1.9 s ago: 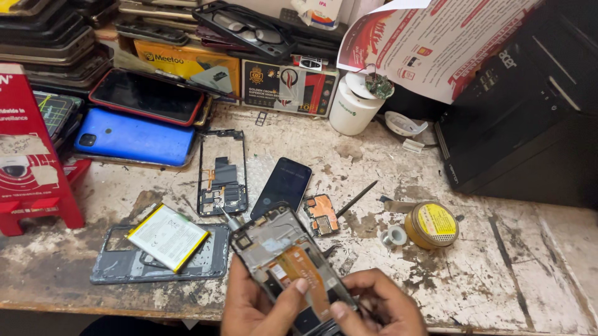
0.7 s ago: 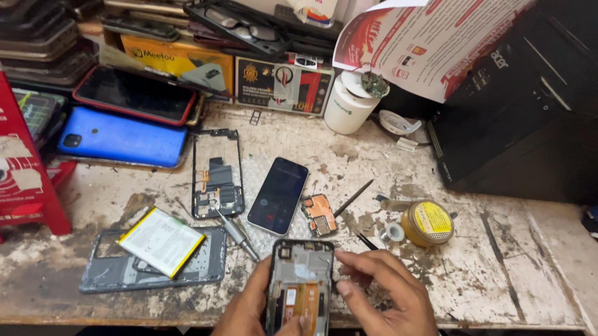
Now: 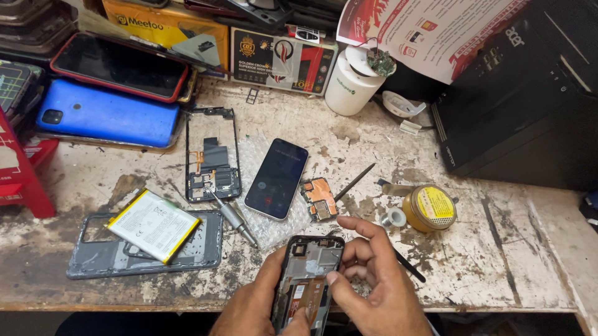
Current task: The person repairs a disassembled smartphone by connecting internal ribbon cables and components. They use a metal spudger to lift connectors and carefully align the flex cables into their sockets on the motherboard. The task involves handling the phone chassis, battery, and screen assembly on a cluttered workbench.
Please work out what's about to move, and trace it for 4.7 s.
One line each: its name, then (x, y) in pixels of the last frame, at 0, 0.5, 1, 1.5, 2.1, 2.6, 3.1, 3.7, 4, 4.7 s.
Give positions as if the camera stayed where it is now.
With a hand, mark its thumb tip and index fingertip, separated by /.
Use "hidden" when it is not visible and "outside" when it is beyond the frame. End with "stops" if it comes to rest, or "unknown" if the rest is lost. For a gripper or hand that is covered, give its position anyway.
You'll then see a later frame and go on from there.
open phone chassis with orange flex cable: (306, 292) (306, 291) (305, 290) (275, 276) (278, 274) (284, 278) (284, 278) (277, 274) (276, 272) (284, 285)
small motherboard with copper shielding: (319, 199) (319, 199) (319, 199) (318, 199) (334, 201) (342, 193) (317, 211) (322, 260) (308, 262) (325, 201)
left hand: (299, 312)/(285, 239) (298, 312)/(285, 237) (296, 311)/(285, 238) (277, 287)/(255, 227) (278, 286)/(260, 225) (283, 289)/(265, 225) (281, 291)/(267, 226) (280, 278)/(290, 266) (283, 279)/(292, 284) (286, 301)/(252, 207)
right hand: (333, 279)/(341, 219) (331, 277)/(337, 223) (330, 282)/(333, 223) (333, 217)/(336, 187) (338, 200)/(338, 192) (365, 192)/(354, 173) (341, 219)/(333, 194) (350, 263)/(351, 260) (346, 255)/(349, 234) (346, 214)/(345, 187)

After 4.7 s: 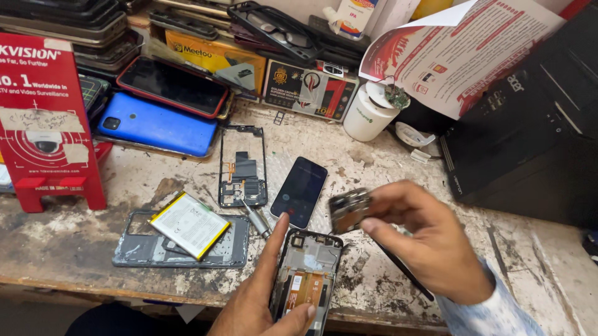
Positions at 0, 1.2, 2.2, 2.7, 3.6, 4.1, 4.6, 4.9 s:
open phone chassis with orange flex cable: (306, 288) (306, 287) (304, 287) (305, 288) (304, 297) stops
small motherboard with copper shielding: (350, 211) (315, 252) (311, 253) (311, 255) (308, 262) (305, 265) stops
left hand: (307, 303)/(281, 215) (307, 304)/(284, 214) (305, 305)/(284, 217) (303, 292)/(291, 221) (280, 255)/(297, 249) (292, 265)/(302, 254) (284, 267)/(300, 256) (277, 254)/(298, 256)
right hand: (365, 226)/(366, 203) (342, 251)/(328, 235) (339, 252)/(321, 236) (342, 258)/(316, 238) (341, 267)/(308, 245) (334, 254)/(325, 240) (339, 262)/(325, 253) (336, 258)/(331, 239)

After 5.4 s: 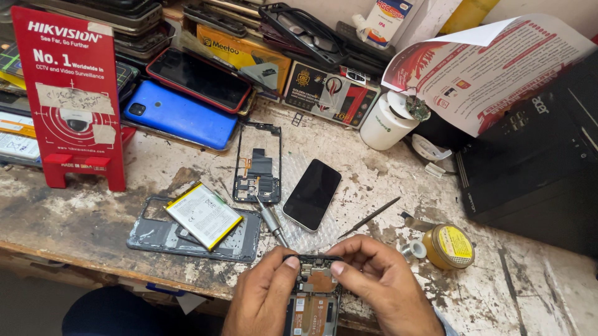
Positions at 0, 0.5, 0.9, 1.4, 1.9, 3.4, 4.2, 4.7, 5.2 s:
small motherboard with copper shielding: (316, 276) (316, 275) (314, 272) (316, 268) (320, 266) (316, 263) (319, 266) (315, 262) (314, 264)
left hand: (289, 259)/(302, 269) (291, 255)/(305, 264) (304, 276)/(313, 258) (307, 285)/(314, 254) (295, 270)/(310, 258) (307, 278)/(307, 249) (310, 292)/(309, 247) (307, 290)/(304, 244) (308, 289)/(294, 216)
right hand: (337, 270)/(331, 258) (332, 263)/(330, 257) (334, 261)/(329, 255) (337, 258)/(336, 252) (341, 257)/(338, 252) (329, 279)/(331, 246) (326, 281)/(333, 249) (343, 296)/(343, 258) (344, 292)/(346, 253)

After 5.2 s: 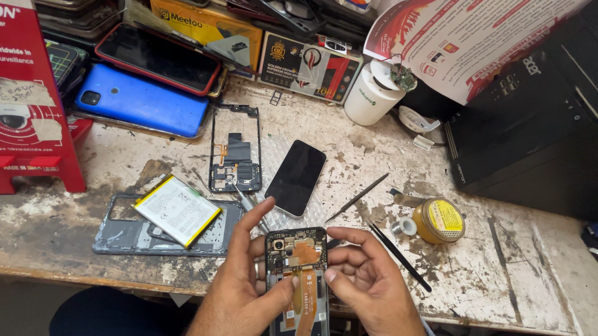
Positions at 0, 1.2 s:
left hand: (291, 277)/(272, 202) (294, 275)/(294, 268)
right hand: (330, 275)/(331, 235) (330, 282)/(340, 261)

